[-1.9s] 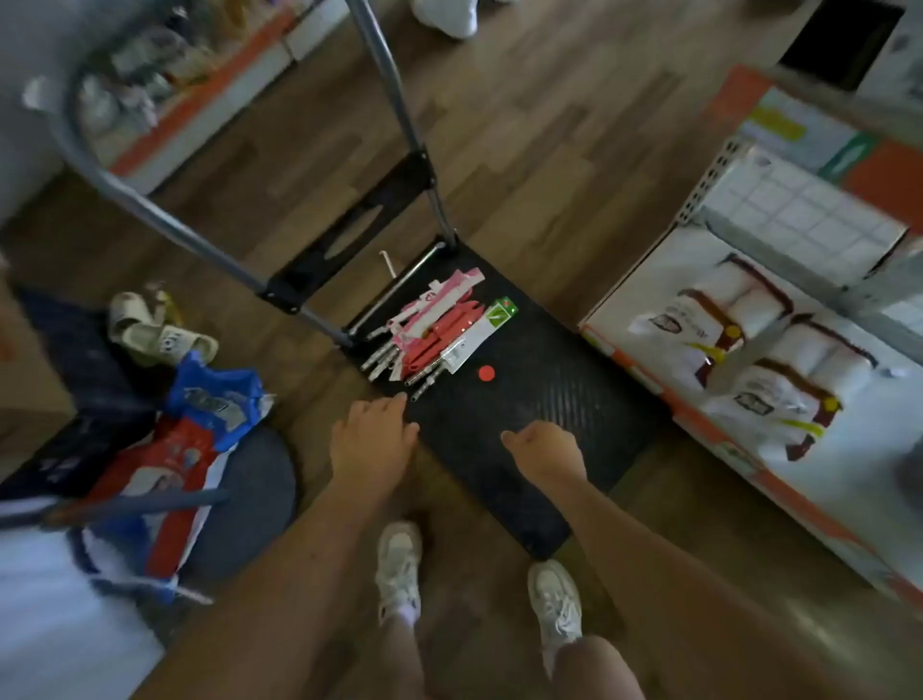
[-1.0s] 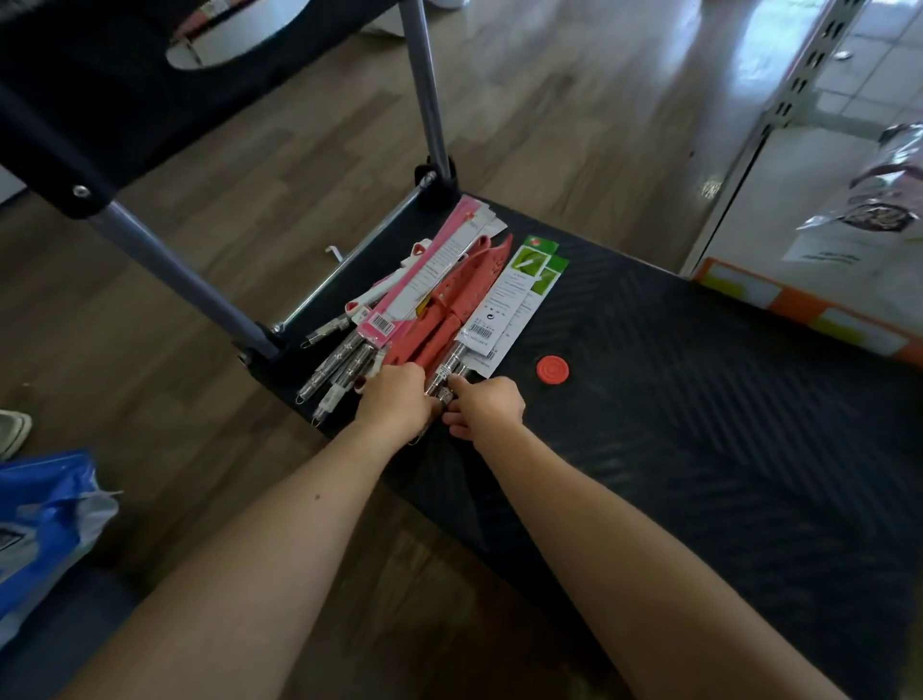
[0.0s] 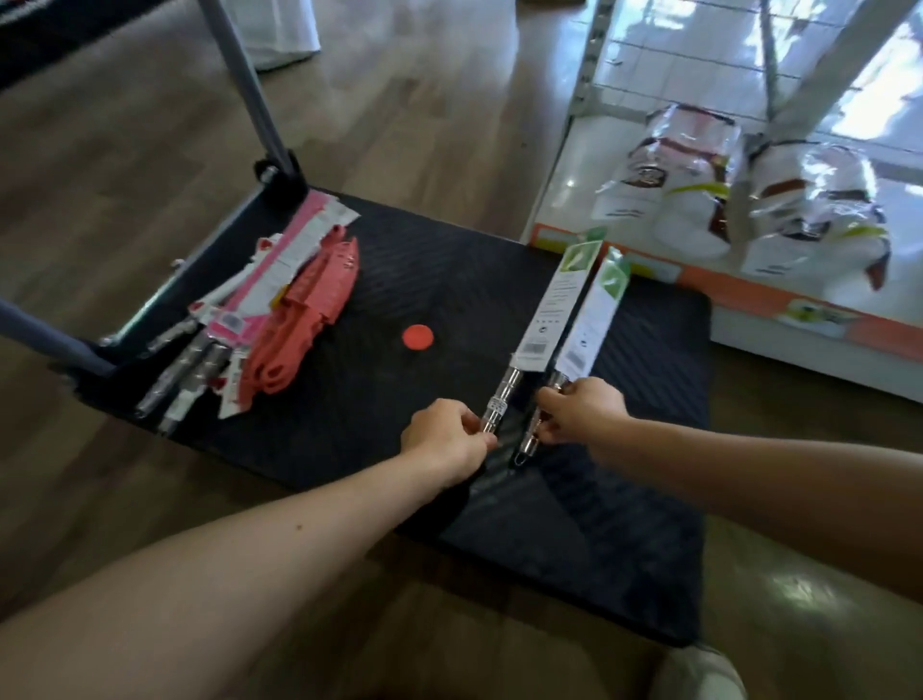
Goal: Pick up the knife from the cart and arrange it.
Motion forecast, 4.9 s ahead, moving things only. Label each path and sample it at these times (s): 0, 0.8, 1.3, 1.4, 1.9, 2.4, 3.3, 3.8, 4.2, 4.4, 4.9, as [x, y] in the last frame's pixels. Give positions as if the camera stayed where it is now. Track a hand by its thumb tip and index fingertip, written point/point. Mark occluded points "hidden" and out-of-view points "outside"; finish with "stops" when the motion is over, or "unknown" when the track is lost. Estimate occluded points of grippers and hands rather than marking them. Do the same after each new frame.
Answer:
steel knife in green packaging: [538, 342] [620, 381] stops
steel knife in green packaging: [577, 354] [646, 403] [642, 393] stops
red sheathed knife: [317, 315] [317, 315] [317, 315] [317, 315] [309, 313] [323, 316] [350, 336] [389, 354] [426, 343] [472, 344] [539, 386]
red sheathed knife: hidden hidden hidden hidden [278, 311] [285, 313] [282, 321] [304, 320] [366, 284] [447, 324] [503, 370]
left hand: [495, 432]/[483, 424] [607, 470]/[575, 463] [413, 373]/[393, 380] [345, 368]/[328, 370] [255, 351]/[242, 345] [281, 362]/[263, 354] [268, 379]/[243, 361] [298, 378]/[283, 378] [376, 350]/[366, 349] [449, 385]/[440, 385] [498, 432]/[484, 423]
right hand: [539, 395]/[542, 411] [616, 419]/[637, 451] [452, 374]/[467, 390] [414, 380]/[428, 395] [284, 334]/[303, 366] [289, 348]/[300, 358] [328, 364]/[343, 375] [369, 384]/[380, 396] [407, 373]/[420, 389] [451, 375]/[463, 391] [520, 412]/[540, 434]

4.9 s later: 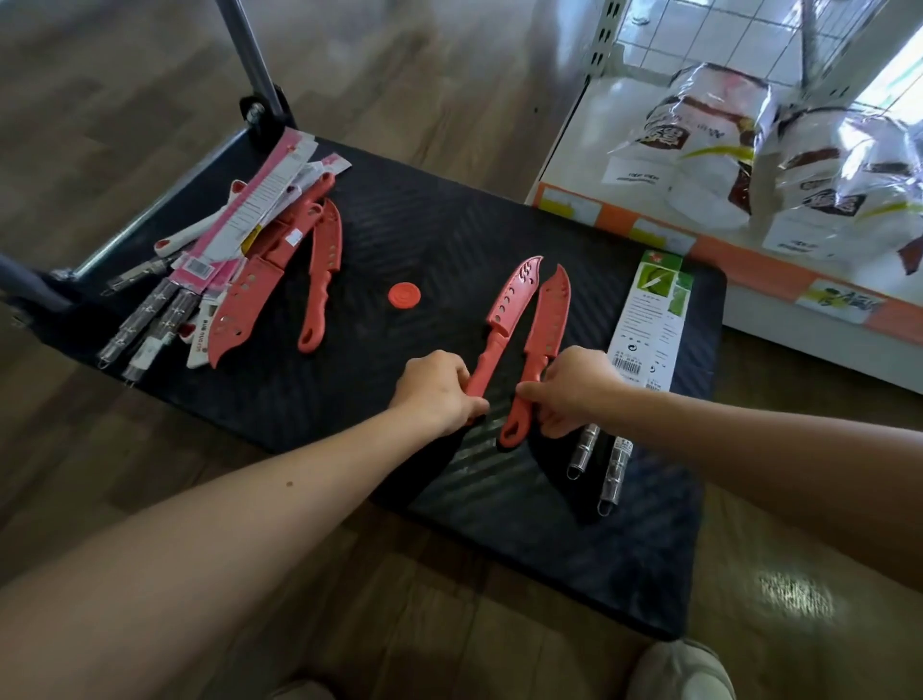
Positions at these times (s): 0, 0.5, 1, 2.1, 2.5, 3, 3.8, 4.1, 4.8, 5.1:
red sheathed knife: [322, 274] [322, 274] [322, 274] [357, 297] [440, 299] [535, 336] [527, 342] [518, 346] [511, 342] [511, 342]
red sheathed knife: [268, 266] [268, 266] [268, 266] [317, 294] [384, 327] [473, 337] [484, 343] [484, 337] [456, 331] [456, 331]
left hand: [489, 401]/[475, 391] [477, 323]/[456, 301] [377, 325]/[355, 305] [315, 251]/[335, 259] [348, 273]/[377, 275] [439, 335]/[446, 316] [488, 367]/[471, 366] [487, 354]/[466, 343] [322, 315]/[316, 296] [238, 283]/[228, 267]
right hand: [514, 382]/[535, 406] [519, 323]/[534, 332] [423, 309]/[432, 305] [329, 318]/[352, 327] [416, 326]/[428, 338] [510, 372]/[516, 381] [504, 359]/[517, 374] [508, 346]/[515, 368] [337, 320]/[340, 316] [271, 324]/[275, 322]

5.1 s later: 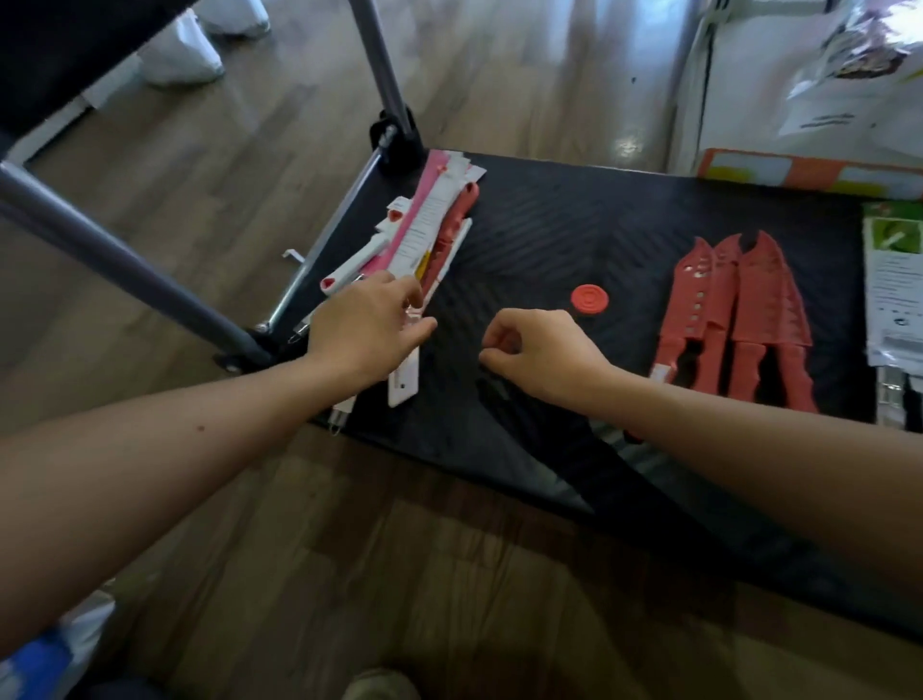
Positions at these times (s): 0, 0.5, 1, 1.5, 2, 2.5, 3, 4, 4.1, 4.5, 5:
steel knife in pink packaging: [392, 267] [392, 267] [371, 293] [363, 295] [399, 248] [525, 249] [559, 301] [550, 298] stops
steel knife in pink packaging: [405, 289] [405, 289] [397, 299] [394, 301] [415, 283] [553, 275] [592, 322] [585, 310] stops
white sheathed knife: hidden hidden hidden hidden [397, 298] [397, 298] [397, 298] [397, 298] [397, 298] [412, 305] [441, 304]
left hand: [439, 311]/[419, 296] [372, 359]/[337, 317] [377, 376]/[361, 353] [377, 386]/[370, 363] [401, 349]/[399, 320] [509, 345]/[516, 337] [548, 379]/[527, 371] [427, 333]/[429, 331] [406, 334]/[406, 331] [363, 296]/[368, 285] [371, 264]/[400, 246]
right hand: [480, 350]/[482, 348] [383, 332]/[390, 354] [355, 335]/[374, 336] [368, 347]/[388, 350] [393, 312]/[412, 339] [516, 310]/[539, 329] [557, 349]/[582, 369] [435, 291]/[435, 282] [424, 286]/[407, 267] [408, 284]/[359, 269] [465, 292]/[439, 268]

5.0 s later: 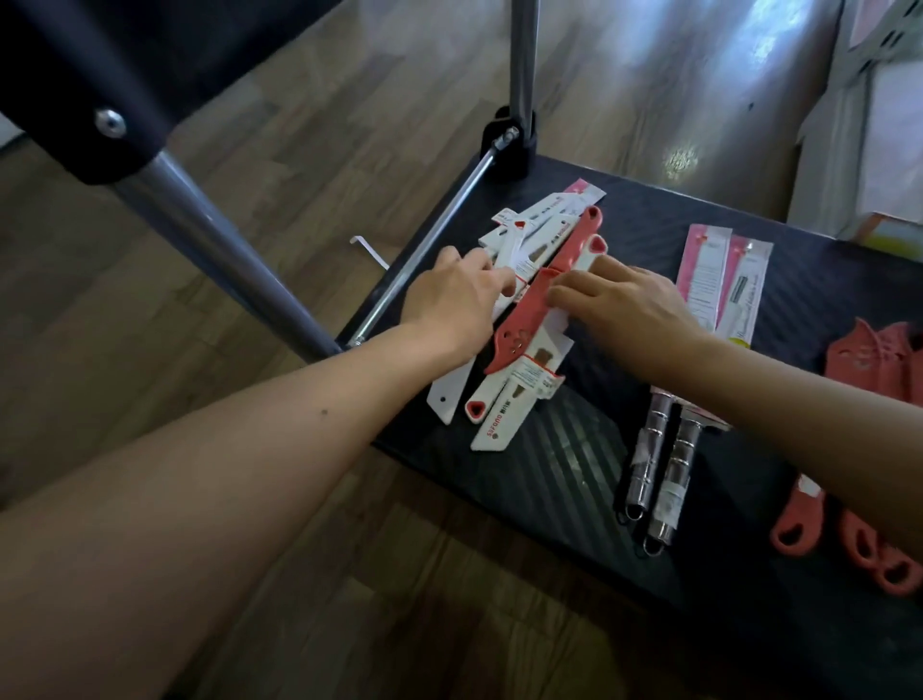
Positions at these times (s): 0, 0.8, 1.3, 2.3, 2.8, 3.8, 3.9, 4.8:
red sheathed knife: [545, 286] [545, 286] [545, 286] [545, 286] [545, 286] [545, 286] [545, 286] [583, 260]
white sheathed knife: [545, 346] [538, 379] [611, 266] [645, 348] [623, 366] stops
white sheathed knife: [480, 318] [456, 341] [520, 316] [592, 332] [576, 357] [571, 365] stops
left hand: [477, 290]/[508, 273] [449, 296]/[465, 296] [497, 291]/[509, 283] [590, 350]/[596, 360] [560, 378]/[554, 368] [534, 321]/[523, 307] [522, 325]/[514, 313] [510, 331]/[478, 305]
right hand: [573, 337]/[550, 305] [579, 376]/[553, 338] [597, 323]/[601, 318] [623, 381]/[635, 397] [608, 401]/[606, 417] [582, 298]/[565, 257] [585, 286]/[554, 238] [611, 267]/[609, 225]

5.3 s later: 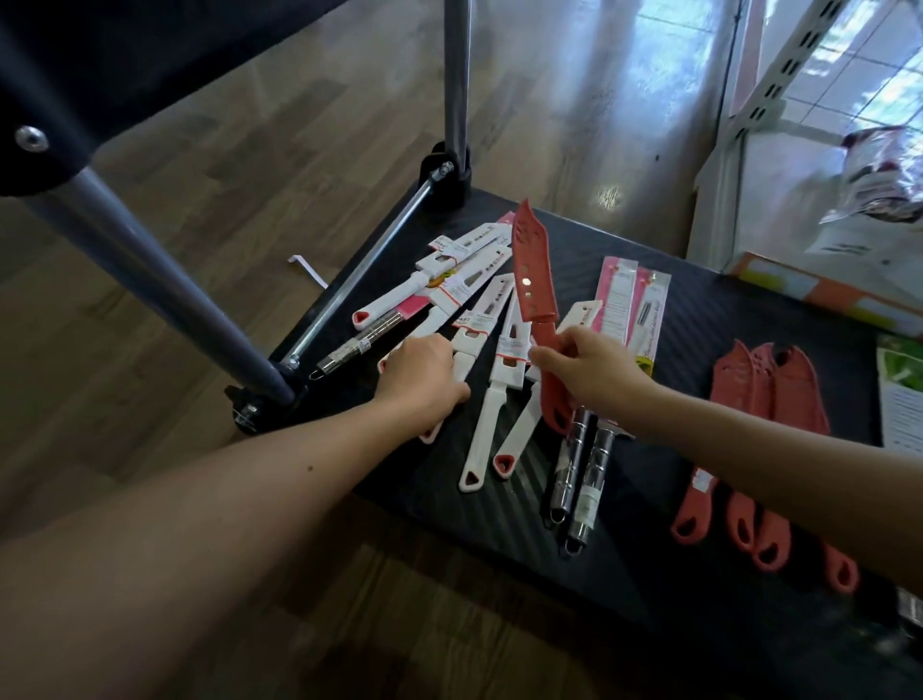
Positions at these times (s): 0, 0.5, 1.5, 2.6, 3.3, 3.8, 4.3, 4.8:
red sheathed knife: [541, 315] [586, 340] [759, 422] [760, 429] stops
white sheathed knife: [466, 351] [525, 366] [533, 379] stops
white sheathed knife: [444, 306] [444, 306] [444, 306] [444, 306] [443, 305] [442, 310] [521, 317] [546, 365]
white sheathed knife: [423, 276] [423, 276] [423, 276] [423, 276] [424, 274] [422, 285] [492, 305] [516, 354]
left hand: [467, 379]/[449, 370] [533, 394]/[511, 393] [711, 419]/[688, 377] [587, 386]/[562, 348] [389, 306]/[380, 293] [411, 306]/[391, 315] [488, 331]/[470, 337] [515, 415]/[479, 404]
right hand: [526, 342]/[536, 355] [565, 362]/[576, 382] [743, 443]/[758, 461] [590, 400]/[598, 387] [421, 303]/[447, 340] [414, 330]/[434, 342] [490, 341]/[505, 364] [518, 391]/[542, 406]

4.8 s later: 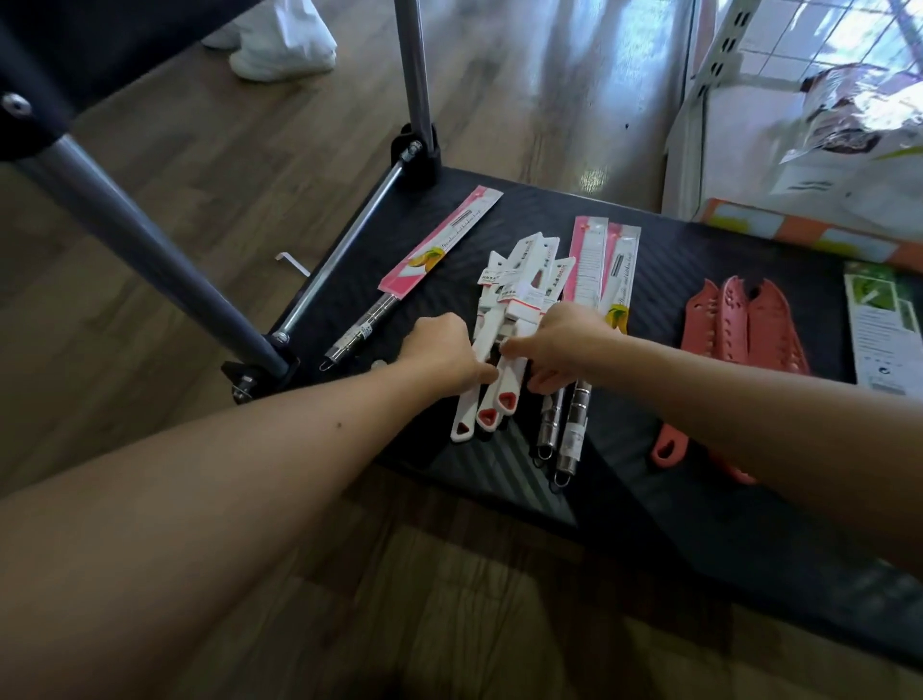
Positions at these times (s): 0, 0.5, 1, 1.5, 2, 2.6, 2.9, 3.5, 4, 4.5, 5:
steel knife in green packaging: [878, 364] [878, 364] [878, 364] [878, 364] [878, 364] [878, 364] [878, 364] [878, 364] [865, 381] [858, 379] [847, 377]
steel knife in green packaging: [910, 378] [910, 378] [910, 378] [910, 378] [910, 378] [910, 378] [910, 378] [910, 378] outside outside outside
steel knife in pink packaging: [408, 276] [408, 276] [405, 276] [488, 219] [659, 317] [636, 356] [645, 358] stops
left hand: [498, 368]/[465, 363] [442, 310]/[414, 311] [383, 351]/[369, 344] [510, 302]/[492, 299] [663, 398]/[642, 392] [629, 434]/[614, 409] [674, 418]/[654, 389] [882, 432]/[847, 423] outside/[884, 485] [896, 487]/[867, 461] [893, 486]/[858, 465]
right hand: [499, 345]/[524, 358] [480, 312]/[519, 346] [464, 334]/[497, 360] [550, 279]/[563, 318] [657, 314]/[659, 360] [654, 360]/[648, 394] [689, 343]/[679, 364] outside [910, 453]/outside [892, 467]/outside [906, 471]/outside

